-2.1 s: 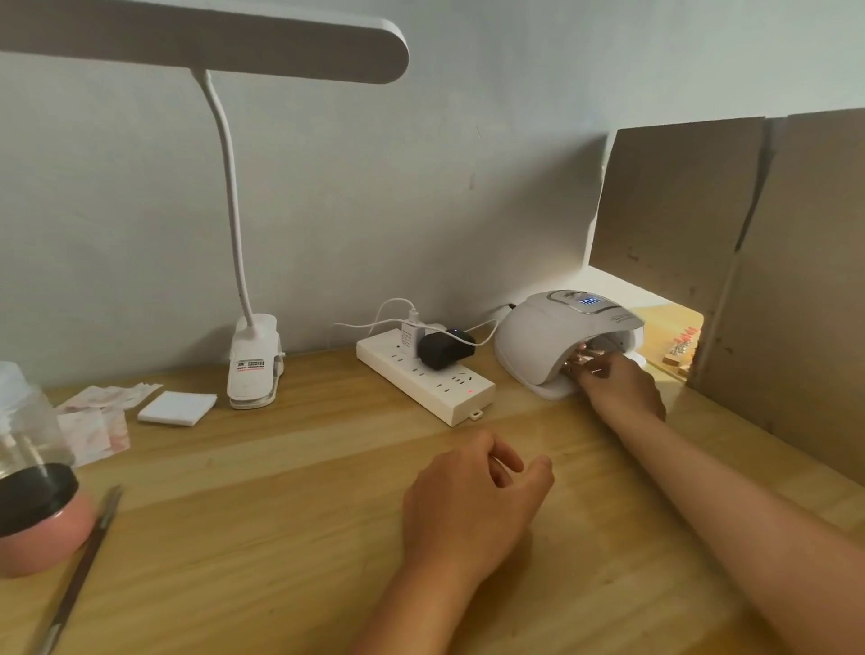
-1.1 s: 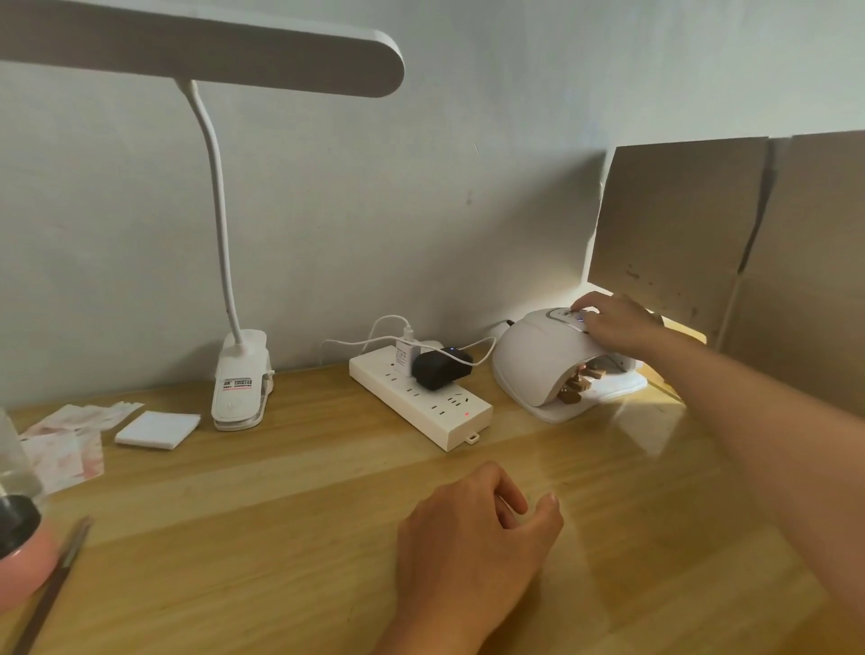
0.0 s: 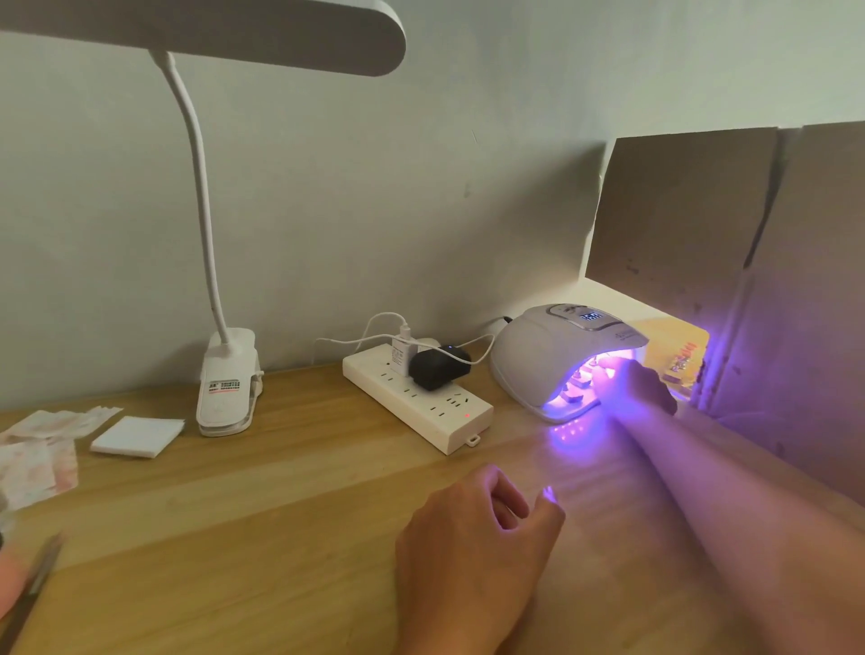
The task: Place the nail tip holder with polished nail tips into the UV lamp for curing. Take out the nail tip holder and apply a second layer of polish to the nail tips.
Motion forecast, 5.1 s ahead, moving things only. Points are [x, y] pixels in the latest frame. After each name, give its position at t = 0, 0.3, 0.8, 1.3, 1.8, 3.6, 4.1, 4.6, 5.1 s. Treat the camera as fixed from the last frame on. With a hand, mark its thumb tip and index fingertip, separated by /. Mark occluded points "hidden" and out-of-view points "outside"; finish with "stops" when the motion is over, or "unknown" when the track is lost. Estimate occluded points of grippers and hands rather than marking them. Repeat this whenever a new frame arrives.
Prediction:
wooden nail tip holder: [592, 371] [625, 373] [674, 384] [673, 384] [674, 371] [674, 371] hidden hidden hidden
nail polish brush: [28, 597] [28, 597] [28, 597] [28, 597] [28, 597] [28, 597] [28, 597] outside outside
left hand: [560, 487]/[518, 497] [552, 480]/[517, 502] [554, 485]/[525, 492] [551, 482]/[523, 486] [550, 485]/[519, 489] [522, 463]/[507, 513] outside unknown
right hand: [604, 369]/[607, 365] [627, 388]/[640, 399] [659, 407]/[680, 418] [666, 406]/[662, 416] [578, 382]/[592, 373] [628, 417]/[643, 405] outside outside outside

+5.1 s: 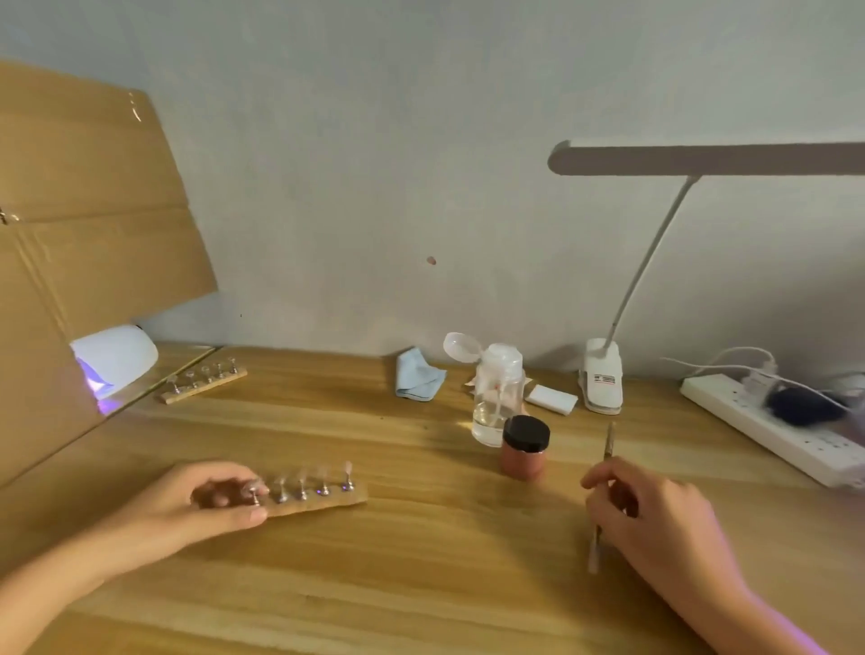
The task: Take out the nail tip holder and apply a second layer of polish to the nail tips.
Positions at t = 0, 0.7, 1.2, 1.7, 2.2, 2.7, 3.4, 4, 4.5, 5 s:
wooden nail tip holder: [305, 500] [682, 532] [703, 513] stops
nail polish brush: [603, 497] [724, 498] [753, 472] [729, 506] [742, 500] [834, 489] outside [742, 530] [804, 488] [735, 479]
pink gel polish jar: [523, 455] [522, 453] [542, 455] [630, 514] [658, 536] [632, 507] [627, 503] [632, 509] [573, 454] [540, 449]
black jar lid: [526, 432] [528, 432] [558, 439] [675, 503] [711, 525] [778, 490] [796, 522] stops
left hand: [271, 534]/[274, 497] [546, 469]/[521, 445] [590, 473]/[546, 440] [680, 540]/[633, 489] [725, 581]/[679, 506] [661, 546]/[634, 495] [672, 548]/[625, 468] [670, 548]/[629, 474] [606, 478]/[571, 432] [546, 477]/[527, 419]
right hand: [588, 494]/[579, 483] [687, 541]/[705, 490] [717, 496]/[737, 470] [677, 539]/[704, 491] [714, 547]/[714, 480] [774, 490]/[799, 450] [855, 500]/[787, 474] [728, 527]/[710, 521] [819, 475]/[767, 471] [722, 461]/[724, 472]

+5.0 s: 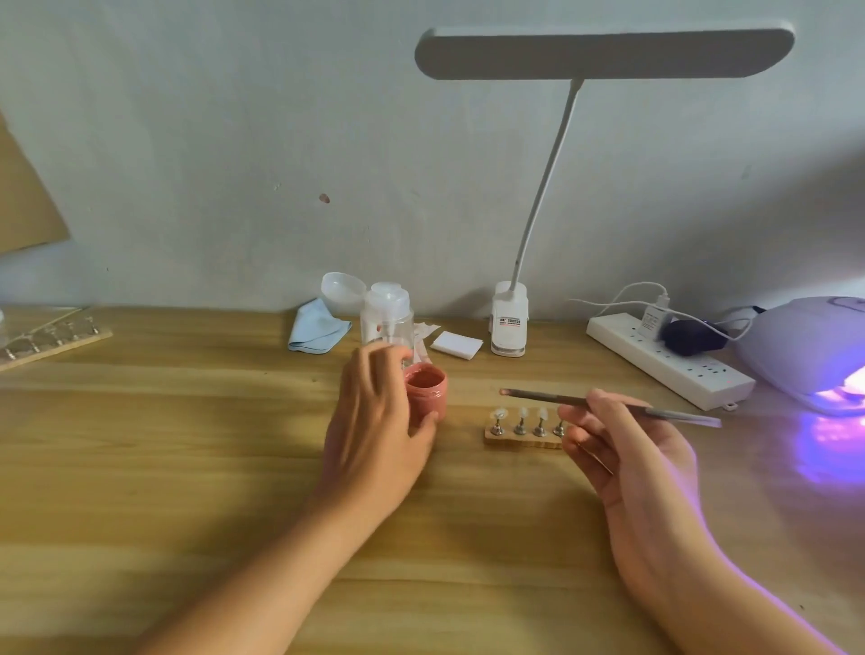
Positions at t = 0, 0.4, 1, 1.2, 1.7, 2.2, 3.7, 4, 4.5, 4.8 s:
wooden nail tip holder: [538, 435] [533, 433] [524, 436] [520, 436] [519, 438] [510, 435] [503, 436] [506, 435] [500, 435] [493, 434]
nail polish brush: [611, 406] [612, 409] [620, 450] [614, 457] [613, 459] [558, 331] [598, 456] [610, 455] [490, 349] [490, 337]
left hand: [431, 420]/[409, 361] [513, 440]/[502, 414] [497, 445]/[487, 439] [493, 452]/[487, 447] [496, 452]/[488, 445] [496, 434]/[487, 439] [486, 440]/[485, 431] [489, 438]/[488, 422] [485, 431]/[486, 434] [482, 421]/[487, 425]
right hand: [593, 387]/[594, 398] [597, 392]/[589, 394] [558, 427]/[557, 431] [549, 439]/[550, 447] [544, 440]/[554, 462] [516, 339]/[501, 340] [527, 439]/[539, 445] [541, 440]/[549, 446] [461, 353]/[466, 353] [466, 338]/[462, 352]

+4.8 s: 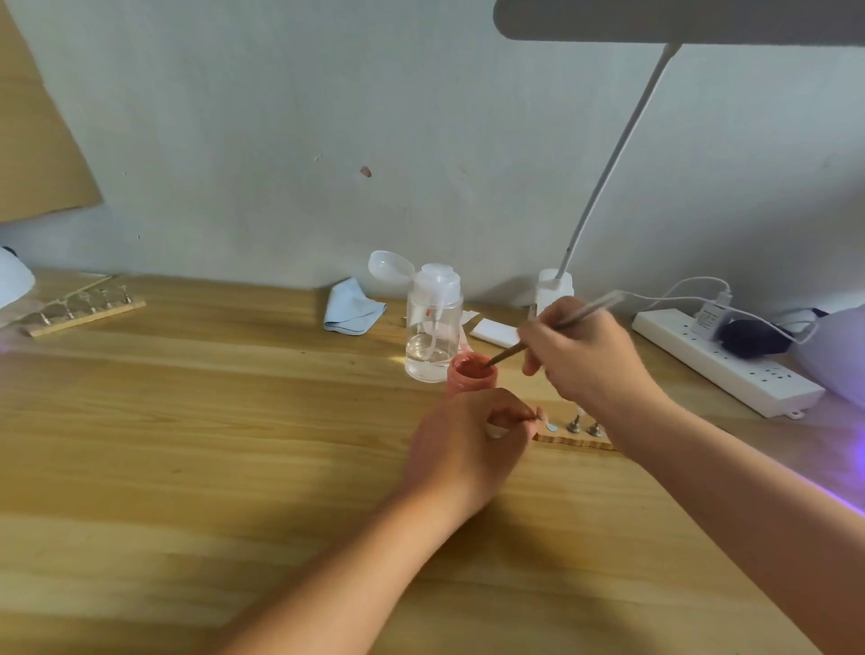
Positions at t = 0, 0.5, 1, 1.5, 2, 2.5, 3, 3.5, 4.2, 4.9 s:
nail polish brush: [554, 328] [678, 469] [675, 474] [677, 474] [676, 469] [669, 469] [669, 469] [692, 474] [683, 476] [570, 338]
left hand: [537, 417]/[544, 422] [539, 429]/[542, 423] [540, 433]/[541, 425] [545, 433]/[544, 423] [542, 435]/[542, 425] [544, 435]/[544, 427] [542, 436]/[542, 432] [545, 431]/[543, 425] [543, 430]/[541, 418] [533, 434]/[539, 434]
right hand: [527, 328]/[523, 343] [605, 434]/[615, 446] [599, 441]/[606, 447] [602, 437]/[613, 449] [607, 431]/[619, 448] [602, 431]/[613, 451] [603, 431]/[611, 447] [615, 429]/[629, 433] [607, 447]/[614, 448] [539, 338]/[543, 344]

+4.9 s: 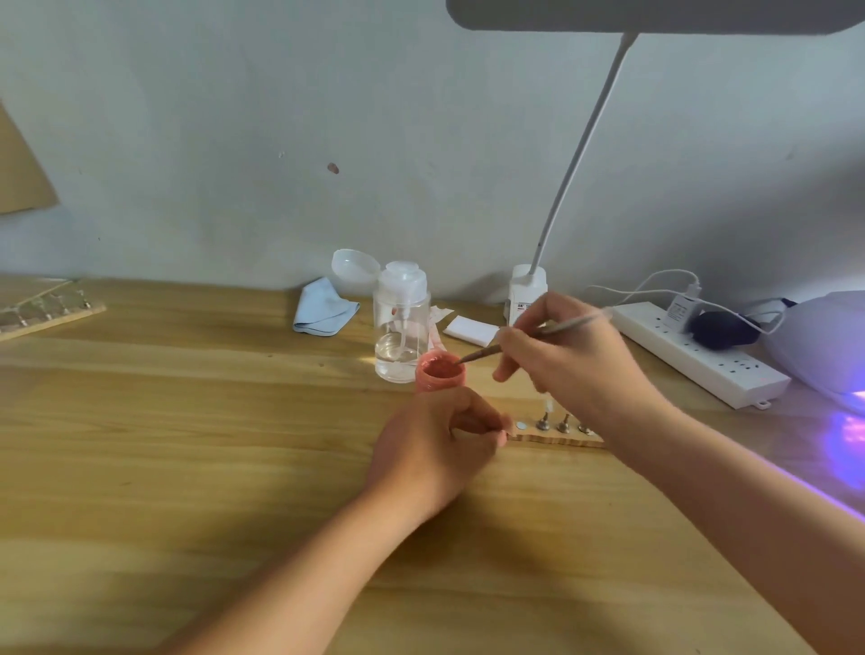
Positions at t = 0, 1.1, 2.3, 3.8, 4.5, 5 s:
nail polish brush: [534, 335] [637, 470] [645, 471] [652, 462] [659, 458] [661, 446]
left hand: [502, 432]/[506, 433] [508, 432]/[498, 427] [514, 431]/[510, 425] [517, 433]/[514, 428] [519, 417]/[520, 415] [525, 419]/[522, 410]
right hand: [503, 336]/[507, 341] [569, 440]/[578, 452] [570, 438]/[579, 447] [586, 428]/[591, 441] [595, 430]/[608, 434] [610, 389]/[608, 383]

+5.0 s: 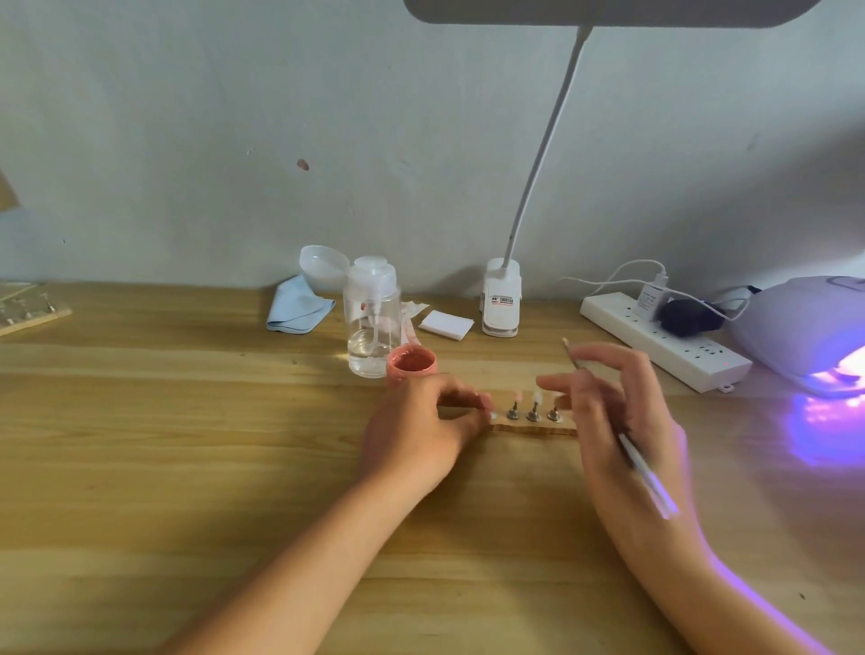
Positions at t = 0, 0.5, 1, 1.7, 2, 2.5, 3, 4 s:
wooden nail tip holder: [520, 420] [505, 418] [506, 419] [412, 445] [394, 431] [395, 432] [391, 428] [385, 421]
nail polish brush: [618, 429] [541, 393] [546, 395] [473, 438] [479, 325] [465, 339] [489, 336] [465, 483]
left hand: [495, 409]/[491, 400] [494, 410]/[491, 402] [502, 414]/[496, 402] [363, 449]/[377, 422] [348, 447]/[356, 427] [346, 446]/[367, 417] [346, 437]/[366, 411] [349, 430]/[367, 405]
right hand: [570, 376]/[568, 370] [511, 416]/[521, 368] [513, 417]/[525, 369] [414, 458]/[428, 405] [453, 319]/[440, 320] [428, 337]/[440, 350] [456, 321]/[447, 335] [390, 461]/[404, 458]

